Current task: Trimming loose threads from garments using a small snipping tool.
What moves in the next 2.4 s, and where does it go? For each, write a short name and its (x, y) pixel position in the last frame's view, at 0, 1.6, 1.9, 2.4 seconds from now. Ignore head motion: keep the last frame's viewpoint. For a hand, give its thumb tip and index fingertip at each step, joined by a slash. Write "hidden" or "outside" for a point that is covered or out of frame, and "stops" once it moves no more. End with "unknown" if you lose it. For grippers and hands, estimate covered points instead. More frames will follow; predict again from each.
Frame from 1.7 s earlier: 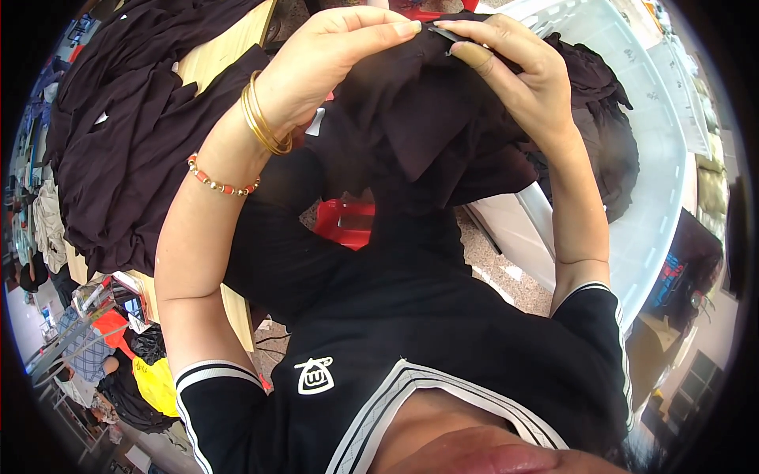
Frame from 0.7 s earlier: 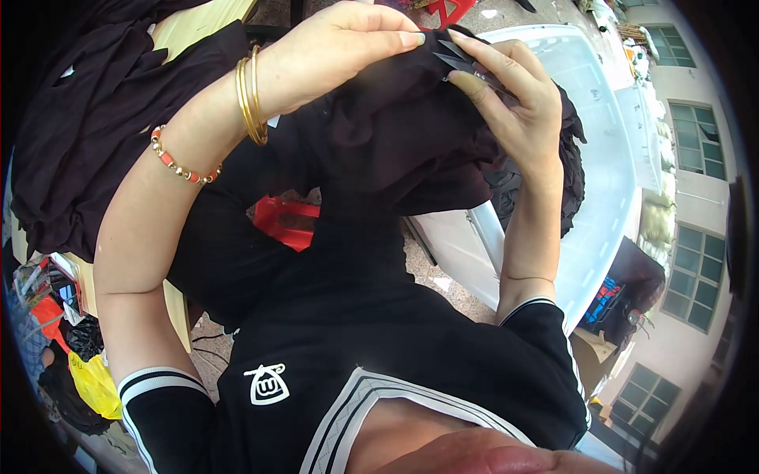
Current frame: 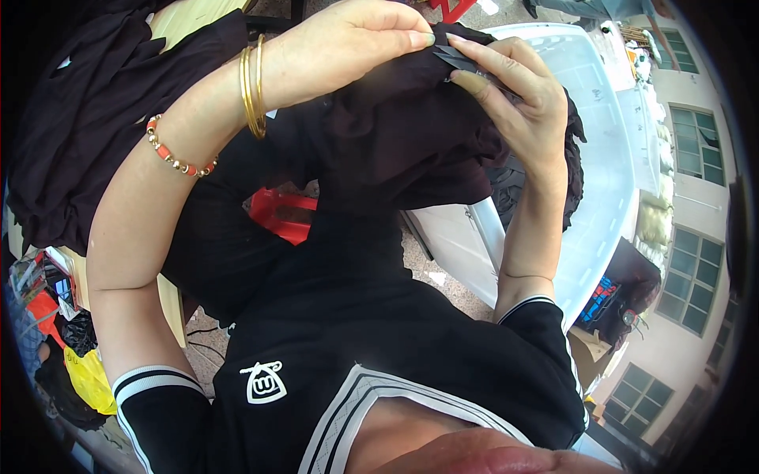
dark purple garment: (403, 130) (412, 128) (410, 130) (435, 139)
small thread snips: (467, 65) (461, 64) (455, 64) (422, 62)
left hand: (422, 43)/(429, 53) (415, 37)/(422, 49) (418, 41)/(424, 49) (398, 49)/(406, 59)
right hand: (459, 80)/(456, 41) (454, 80)/(455, 45) (452, 80)/(451, 50) (437, 83)/(435, 59)

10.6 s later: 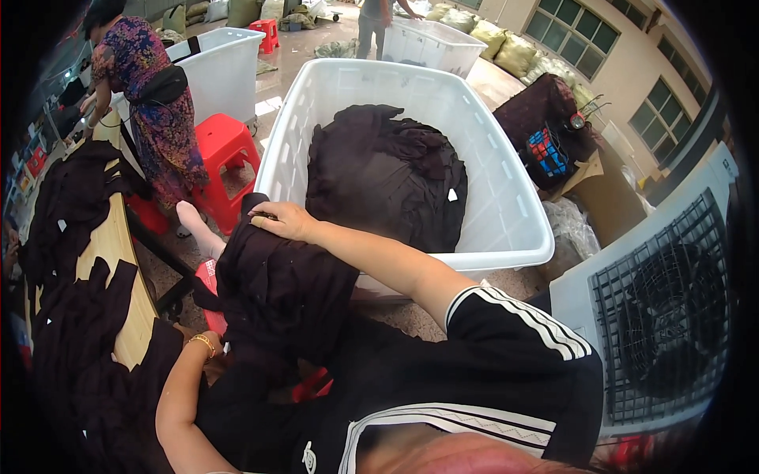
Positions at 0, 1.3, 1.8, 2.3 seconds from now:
left hand: (221, 349)/(218, 345) (206, 317)/(202, 318) (50, 191)/(57, 187) unknown
right hand: (255, 223)/(252, 214) (253, 223)/(248, 216) (271, 215)/(263, 209) (272, 218)/(263, 210)

